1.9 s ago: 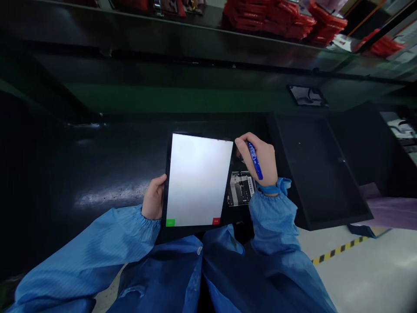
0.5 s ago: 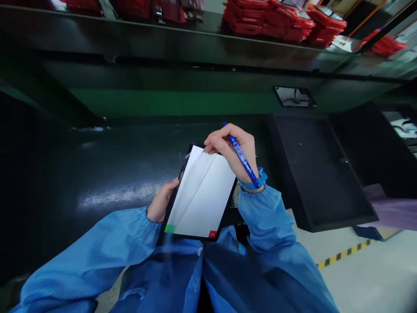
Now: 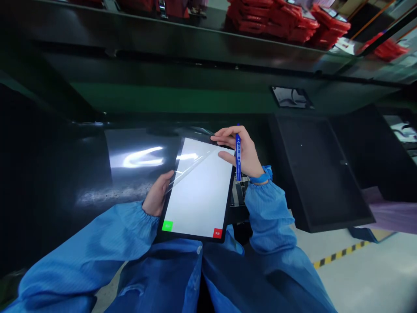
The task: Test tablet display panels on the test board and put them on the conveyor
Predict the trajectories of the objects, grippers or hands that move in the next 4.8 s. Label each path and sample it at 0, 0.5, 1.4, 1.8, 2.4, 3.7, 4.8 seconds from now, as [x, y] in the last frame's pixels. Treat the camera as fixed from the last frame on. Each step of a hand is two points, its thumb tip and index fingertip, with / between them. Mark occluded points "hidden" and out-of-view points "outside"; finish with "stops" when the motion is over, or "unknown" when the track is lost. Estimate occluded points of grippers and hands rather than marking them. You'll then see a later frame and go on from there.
tablet display panel: [199, 189] [198, 189] [198, 180] [196, 177] [200, 176] [200, 176] [126, 66]
blue marker pen: [238, 157] [230, 146] [267, 140] [209, 181] [260, 183] [232, 186] [257, 168]
clear protective film: [160, 156] [169, 136] hidden hidden hidden hidden hidden
left hand: [174, 172]/[186, 172] [175, 165]/[187, 163] [172, 166]/[186, 166] [173, 166]/[186, 166] [168, 170]/[183, 168] [168, 167]/[177, 165] [136, 89]/[139, 83]
right hand: [216, 155]/[223, 139] [216, 136]/[214, 135] [269, 126]/[249, 123] [192, 201]/[188, 171] [245, 176]/[242, 171] [229, 189]/[230, 186] [250, 163]/[251, 152]

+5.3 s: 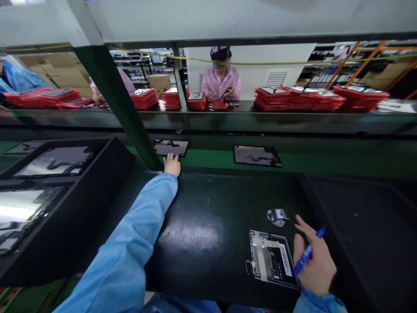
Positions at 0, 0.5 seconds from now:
blue marker pen: [309, 251] outside
left hand: [184, 162]/[181, 155] [231, 184]/[230, 173]
right hand: [295, 239]/[294, 223] [360, 301]/[372, 295]

